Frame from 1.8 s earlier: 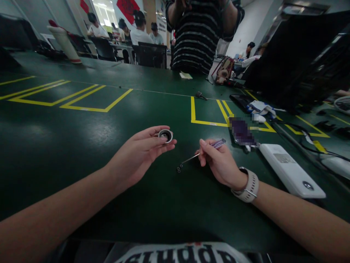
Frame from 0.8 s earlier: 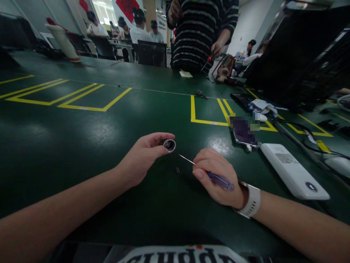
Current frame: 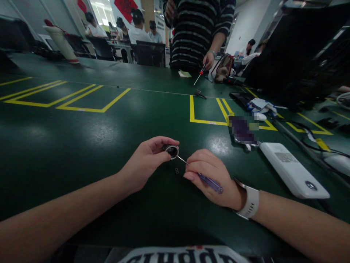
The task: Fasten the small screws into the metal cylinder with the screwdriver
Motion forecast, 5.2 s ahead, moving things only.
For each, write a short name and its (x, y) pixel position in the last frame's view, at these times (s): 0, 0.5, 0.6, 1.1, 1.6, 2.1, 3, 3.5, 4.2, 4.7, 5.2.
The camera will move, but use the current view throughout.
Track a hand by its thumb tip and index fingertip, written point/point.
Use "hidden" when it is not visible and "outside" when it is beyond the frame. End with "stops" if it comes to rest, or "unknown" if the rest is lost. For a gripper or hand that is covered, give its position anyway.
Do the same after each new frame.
metal cylinder: (172, 152) (170, 154) (170, 154) (168, 149) (168, 146) (172, 150) (170, 153) (166, 141) (169, 141) stops
purple-handled screwdriver: (202, 178) (201, 178) (199, 179) (204, 155) (197, 182) (199, 183) (199, 187) (204, 153) (202, 171) (204, 156) (202, 173)
small screw: (176, 169) (176, 169) (176, 169) (176, 169) (178, 162) (174, 150) hidden hidden hidden hidden hidden
left hand: (175, 155)/(179, 144) (177, 153)/(178, 145) (176, 153)/(178, 145) (174, 149)/(175, 141) (176, 149)/(173, 139) (176, 155)/(176, 143) (175, 152)/(177, 146) (171, 144)/(168, 134) (173, 145)/(171, 135) stops
right hand: (186, 176)/(184, 175) (185, 180)/(183, 179) (184, 181)/(183, 180) (195, 146)/(198, 161) (182, 177)/(187, 184) (183, 179)/(185, 179) (182, 181)/(184, 181) (193, 148)/(193, 157) (186, 169)/(187, 175) (190, 152)/(189, 161) (186, 169)/(191, 179)

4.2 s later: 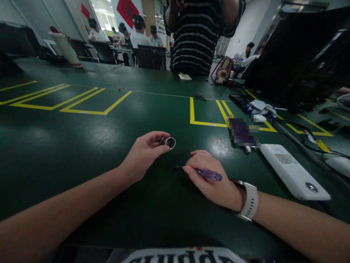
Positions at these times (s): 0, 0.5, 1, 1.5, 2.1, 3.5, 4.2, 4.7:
metal cylinder: (170, 143) (170, 145) (170, 145) (171, 146) (176, 158) (158, 121) (156, 124) (158, 128)
purple-handled screwdriver: (201, 172) (204, 157) (202, 174) (202, 190) (202, 191) (186, 130) (175, 130) (178, 128)
small screw: (177, 167) (176, 167) (181, 169) (178, 153) hidden hidden hidden hidden
left hand: (173, 147)/(171, 137) (174, 148)/(170, 138) (174, 149)/(171, 139) (173, 147)/(175, 139) (178, 159)/(182, 150) (161, 125)/(160, 120) (164, 125)/(159, 126) (163, 127)/(161, 130)
right hand: (185, 170)/(187, 177) (190, 153)/(189, 162) (186, 170)/(191, 180) (185, 178)/(185, 178) (184, 178)/(184, 178) (180, 122)/(172, 130) (166, 129)/(166, 131) (169, 129)/(168, 132)

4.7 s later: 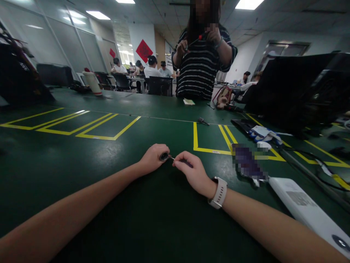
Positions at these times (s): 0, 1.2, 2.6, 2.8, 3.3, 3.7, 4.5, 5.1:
metal cylinder: (164, 157) (165, 161) (162, 156) (162, 157) (164, 160) (164, 160) (168, 166) (168, 165)
purple-handled screwdriver: (183, 162) (180, 173) (184, 160) (183, 162) (185, 164) (186, 161) (189, 163) (187, 169)
left hand: (169, 157)/(167, 159) (167, 161)/(167, 163) (171, 159)/(166, 160) (171, 159)/(167, 160) (173, 163)/(168, 164) (173, 163)/(168, 164) (169, 165)/(170, 167) (170, 164)/(169, 167)
right hand: (175, 163)/(174, 166) (175, 171)/(173, 175) (179, 158)/(178, 159) (178, 160)/(174, 160) (176, 163)/(175, 162) (182, 157)/(179, 160) (183, 159)/(183, 164) (176, 167)/(175, 174)

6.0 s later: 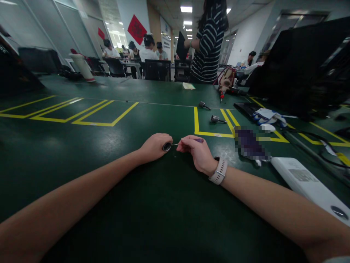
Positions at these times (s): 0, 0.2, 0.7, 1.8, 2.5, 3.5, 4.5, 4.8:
metal cylinder: (167, 147) (166, 144) (165, 143) (166, 146) (166, 147) (167, 148) (140, 121) (142, 123)
purple-handled screwdriver: (190, 142) (190, 142) (186, 147) (188, 141) (189, 142) (193, 141) (154, 210) (164, 158)
left hand: (168, 146)/(169, 149) (170, 145)/(168, 147) (170, 145)/(167, 146) (169, 148)/(168, 149) (168, 147)/(169, 149) (168, 147)/(168, 149) (149, 122)/(144, 125) (151, 123)/(146, 126)
right hand: (181, 140)/(181, 144) (182, 140)/(181, 145) (174, 146)/(172, 151) (181, 139)/(180, 143) (181, 139)/(181, 145) (194, 132)/(197, 140) (143, 219)/(139, 211) (160, 161)/(154, 162)

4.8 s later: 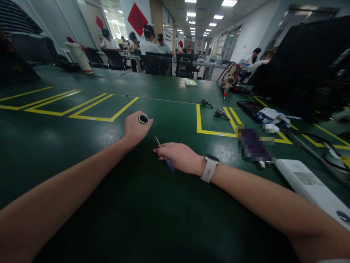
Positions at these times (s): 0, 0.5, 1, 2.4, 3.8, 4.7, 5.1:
metal cylinder: (143, 119) (157, 129) (157, 128) (164, 128) stops
purple-handled screwdriver: (166, 156) (190, 126) (193, 127) (188, 131) (178, 141) (178, 141) (189, 132)
left hand: (152, 119)/(147, 122) (169, 130)/(160, 128) (165, 134)/(162, 125) (167, 133)/(164, 123) (168, 130)/(168, 125) (168, 130)/(168, 126) (167, 131)/(164, 124)
right hand: (161, 159)/(155, 160) (183, 122)/(179, 130) (184, 124)/(182, 129) (178, 130)/(180, 139) (171, 140)/(162, 138) (171, 140)/(162, 138) (176, 130)/(174, 135)

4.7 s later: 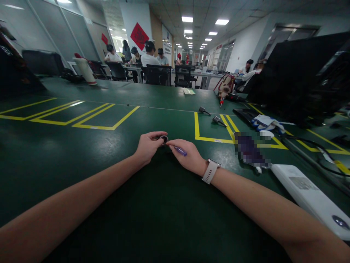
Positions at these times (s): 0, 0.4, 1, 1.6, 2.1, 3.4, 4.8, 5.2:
metal cylinder: (164, 140) (163, 139) (164, 136) (165, 137) (165, 137) (164, 138) (163, 132) (165, 135)
purple-handled screwdriver: (177, 148) (187, 140) (186, 138) (188, 139) (182, 143) (180, 146) (183, 144) (184, 143)
left hand: (168, 138)/(168, 134) (167, 139)/(164, 133) (167, 140)/(163, 133) (167, 140)/(165, 132) (167, 139)/(167, 132) (167, 137)/(167, 132) (163, 130)/(163, 127) (167, 136)/(163, 130)
right hand: (171, 148)/(162, 146) (175, 138)/(173, 143) (176, 136)/(177, 146) (179, 134)/(178, 144) (172, 141)/(168, 141) (170, 145)/(163, 142) (172, 141)/(173, 151) (174, 141)/(170, 144)

